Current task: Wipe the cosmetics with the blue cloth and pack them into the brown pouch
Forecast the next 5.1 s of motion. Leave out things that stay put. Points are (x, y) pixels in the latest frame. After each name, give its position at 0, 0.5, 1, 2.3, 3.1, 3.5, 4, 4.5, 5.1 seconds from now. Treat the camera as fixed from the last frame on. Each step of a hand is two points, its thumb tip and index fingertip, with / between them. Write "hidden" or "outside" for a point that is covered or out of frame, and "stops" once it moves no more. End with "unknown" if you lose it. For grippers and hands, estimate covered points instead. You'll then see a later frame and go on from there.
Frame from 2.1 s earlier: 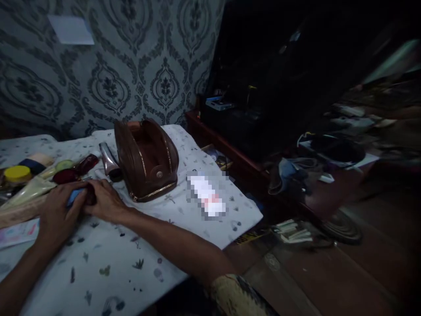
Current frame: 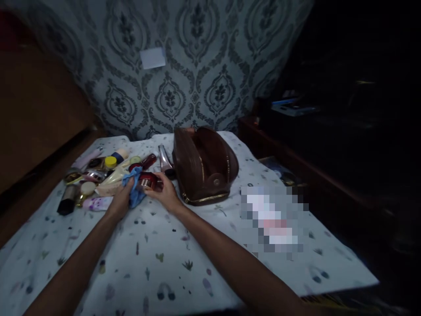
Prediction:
round red jar with metallic lid: (150, 183) (149, 185) (149, 183) (155, 183) (151, 187) (147, 190) stops
left hand: (135, 175)/(142, 179) (140, 179)/(144, 184) (126, 173)/(133, 175) (142, 186)/(144, 180) unknown
right hand: (142, 192)/(149, 176) (141, 194)/(145, 177) (142, 191)/(149, 176) (159, 170)/(153, 177) (137, 201)/(148, 185) (139, 204)/(143, 179) (140, 204)/(143, 177) (140, 204)/(144, 182) (135, 205)/(142, 184)

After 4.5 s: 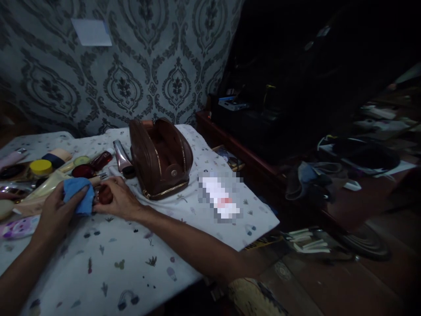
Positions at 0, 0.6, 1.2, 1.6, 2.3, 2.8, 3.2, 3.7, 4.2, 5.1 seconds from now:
blue cloth: (79, 194) (73, 193) (70, 196) (75, 197) (73, 196) (71, 199) (71, 201) (69, 204) (69, 199) (73, 203)
round red jar with metallic lid: (103, 194) (98, 197) (95, 198) (102, 200) (100, 201) (85, 215) (85, 216) (80, 218) (90, 197) (101, 192)
left hand: (91, 187)/(84, 183) (83, 184)/(78, 183) (82, 184)/(75, 186) (86, 190)/(81, 187) (84, 187)/(81, 186) (85, 191)/(83, 188) (86, 191)/(86, 193) (80, 197)/(86, 196) (77, 186)/(87, 186) (85, 194)/(91, 184)
right hand: (92, 211)/(95, 185) (82, 214)/(92, 188) (90, 209)/(79, 191) (87, 217)/(96, 196) (92, 216)/(96, 188) (90, 223)/(77, 205) (87, 227)/(77, 208) (87, 227)/(73, 211) (93, 196)/(103, 189) (96, 197)/(106, 181)

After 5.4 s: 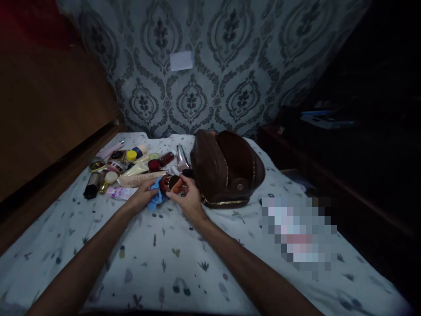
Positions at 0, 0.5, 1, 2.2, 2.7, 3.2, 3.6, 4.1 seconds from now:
blue cloth: (156, 195) (159, 193) (162, 188) (170, 190) (165, 190) (162, 190) (159, 190) (165, 182)
round red jar with metallic lid: (172, 184) (176, 187) (172, 191) (174, 195) (167, 195) (178, 186) (176, 186) (173, 192)
left hand: (165, 191)/(169, 183) (166, 192)/(166, 185) (164, 187)/(165, 180) (165, 196)/(174, 192) unknown
right hand: (166, 192)/(176, 176) (166, 192)/(175, 178) (164, 200)/(171, 180) (163, 203)/(167, 183) (161, 205)/(165, 184) (167, 195)/(179, 182) (167, 196)/(174, 175) (163, 201)/(168, 181)

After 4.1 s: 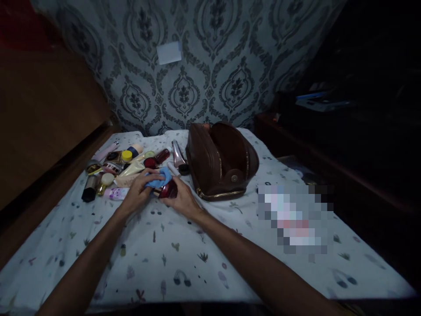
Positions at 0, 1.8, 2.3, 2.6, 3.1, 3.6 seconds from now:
blue cloth: (159, 180) (156, 192) (162, 195) stops
round red jar with metallic lid: (168, 189) (169, 189) (164, 190) (165, 190) (167, 192) (212, 132)
left hand: (154, 184)/(165, 181) (174, 188)/(180, 191) unknown

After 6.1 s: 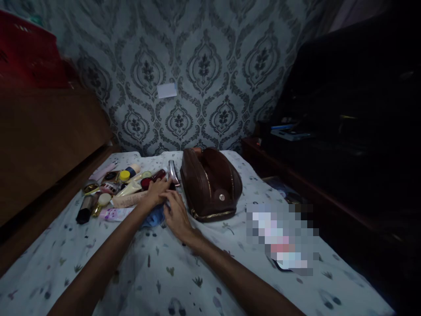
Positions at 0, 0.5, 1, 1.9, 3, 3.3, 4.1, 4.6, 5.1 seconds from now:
blue cloth: (153, 218) (153, 218) (153, 218) (157, 213) (153, 206) (145, 207) (149, 212) (138, 212) (150, 214)
small dark red bottle with white cap: (159, 176) (161, 174) (163, 178) (164, 196) (164, 209) (159, 207) (160, 209) (156, 210) (162, 210)
left hand: (172, 189)/(172, 182) (161, 177)/(159, 174) (164, 181)/(163, 173) (152, 212)/(154, 210) (155, 207)/(161, 200) (146, 203)/(152, 199) (153, 205)/(159, 202) (141, 205)/(147, 202) (151, 212)/(157, 206)
right hand: (166, 207)/(158, 196) (170, 206)/(167, 196) (171, 198)/(171, 189) (171, 198)/(174, 196) (166, 212)/(163, 206) stops

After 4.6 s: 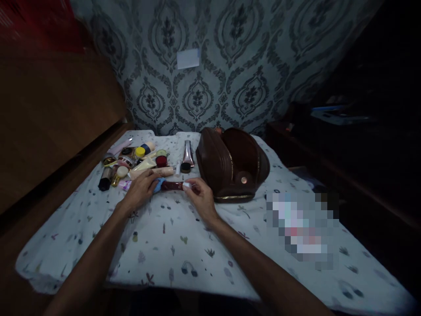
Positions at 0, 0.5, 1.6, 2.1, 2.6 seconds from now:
blue cloth: (159, 184) (170, 186) (157, 188) (158, 191) (152, 196)
small dark red bottle with white cap: (174, 185) (179, 186) (171, 192) (171, 195) (172, 195)
left hand: (158, 180)/(163, 178) (169, 186)/(174, 182) (162, 183)/(166, 183) (164, 187)/(168, 186) (159, 198)/(162, 192)

